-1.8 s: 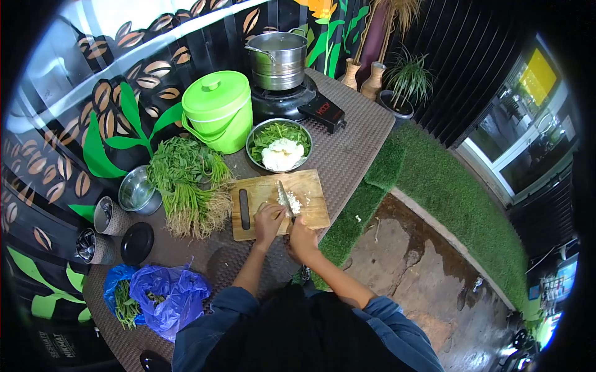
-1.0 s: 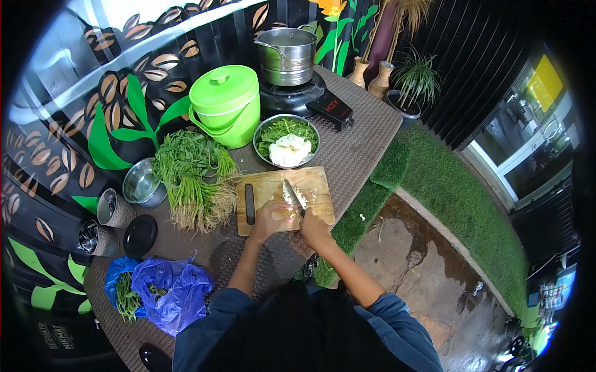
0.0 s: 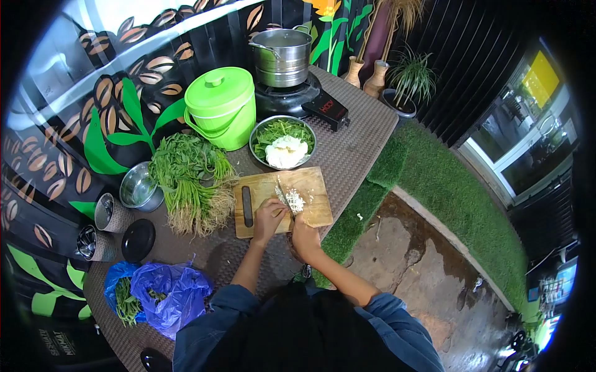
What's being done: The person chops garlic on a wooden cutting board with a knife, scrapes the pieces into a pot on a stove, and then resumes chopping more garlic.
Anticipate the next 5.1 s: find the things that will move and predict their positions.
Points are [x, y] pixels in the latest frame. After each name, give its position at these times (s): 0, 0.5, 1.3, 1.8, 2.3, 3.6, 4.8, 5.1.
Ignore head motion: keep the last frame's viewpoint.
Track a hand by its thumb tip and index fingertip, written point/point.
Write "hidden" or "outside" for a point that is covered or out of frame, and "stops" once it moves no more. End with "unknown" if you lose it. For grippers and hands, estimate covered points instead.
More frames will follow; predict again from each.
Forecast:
right hand: [298, 221]/[302, 218] [301, 214]/[306, 213] [298, 213]/[307, 212] [293, 218]/[302, 217] [293, 215]/[303, 214] [290, 213]/[300, 212] [301, 210]/[309, 207] [298, 216]/[304, 214]

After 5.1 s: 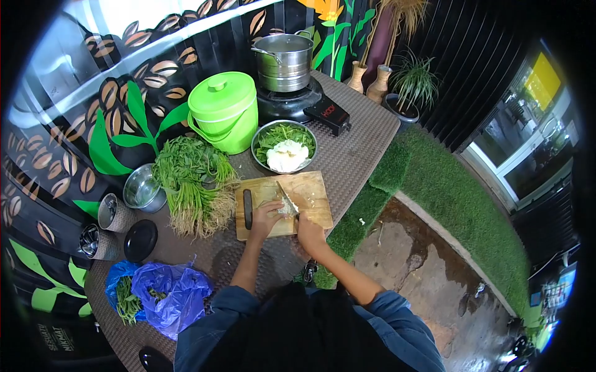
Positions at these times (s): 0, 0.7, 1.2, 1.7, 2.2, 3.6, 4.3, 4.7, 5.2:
black-handled kitchen knife: [290, 201] [288, 205] [287, 201] [287, 204] [289, 204] [286, 202] [285, 204] [309, 200] [291, 201]
left hand: [286, 214]/[283, 203] [283, 211]/[283, 207] [284, 211]/[284, 207] [284, 211]/[284, 207] [284, 213]/[282, 207] [283, 211]/[279, 209] [281, 212]/[281, 208] [275, 204]/[275, 197] [282, 207]/[282, 203]
right hand: [298, 219]/[304, 217] [295, 226]/[300, 223] [293, 221]/[300, 218] [291, 220]/[299, 217] [298, 222]/[305, 220] [291, 218]/[300, 217] [291, 222]/[299, 221] [314, 210]/[321, 211] [296, 217]/[303, 212]

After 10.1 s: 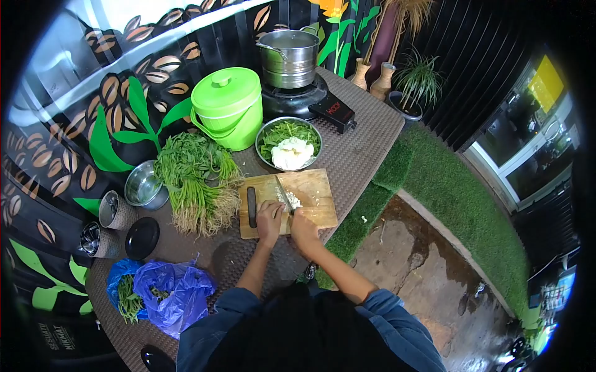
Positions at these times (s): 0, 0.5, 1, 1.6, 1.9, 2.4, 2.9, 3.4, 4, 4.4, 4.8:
black-handled kitchen knife: [286, 197] [296, 202] [290, 200] [289, 197] [287, 198] [288, 201] [293, 202] [292, 199] [306, 206] [312, 216] [317, 221]
left hand: [282, 205]/[282, 202] [286, 206]/[284, 199] [286, 205]/[278, 197] [286, 205]/[278, 202] [286, 206]/[279, 204] [287, 206]/[279, 204] [286, 207]/[284, 197] [287, 208]/[286, 204] [306, 205]/[276, 185] [298, 194]/[268, 179] [291, 186]/[279, 181]
right hand: [292, 216]/[299, 214] [303, 216]/[308, 215] [297, 218]/[303, 217] [297, 216]/[303, 213] [296, 219]/[302, 215] [293, 218]/[301, 216] [306, 219]/[309, 215] [301, 214]/[306, 212] [323, 208]/[318, 226] [325, 217]/[324, 234] [330, 224]/[331, 239]

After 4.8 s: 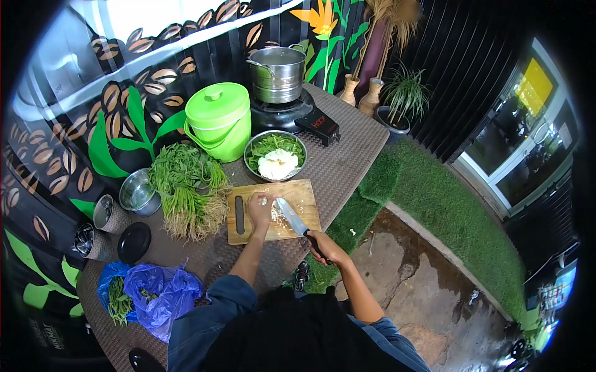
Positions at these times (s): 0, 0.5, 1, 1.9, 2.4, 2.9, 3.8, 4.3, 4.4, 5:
left hand: [277, 194]/[265, 190] [292, 211]/[277, 197] [277, 199]/[267, 195] [308, 218]/[271, 193] [288, 203]/[262, 189] [277, 203]/[273, 203] [277, 202]/[274, 201] [277, 208]/[277, 204] [277, 207]/[276, 203] [272, 204]/[274, 201]
right hand: [311, 228]/[313, 242] [308, 227]/[309, 241] [310, 229]/[312, 242] [307, 236]/[315, 230] [312, 241]/[321, 236] [316, 243]/[324, 238] [318, 244]/[327, 240] [315, 244]/[325, 241] [314, 244]/[324, 241] [311, 244]/[320, 240]

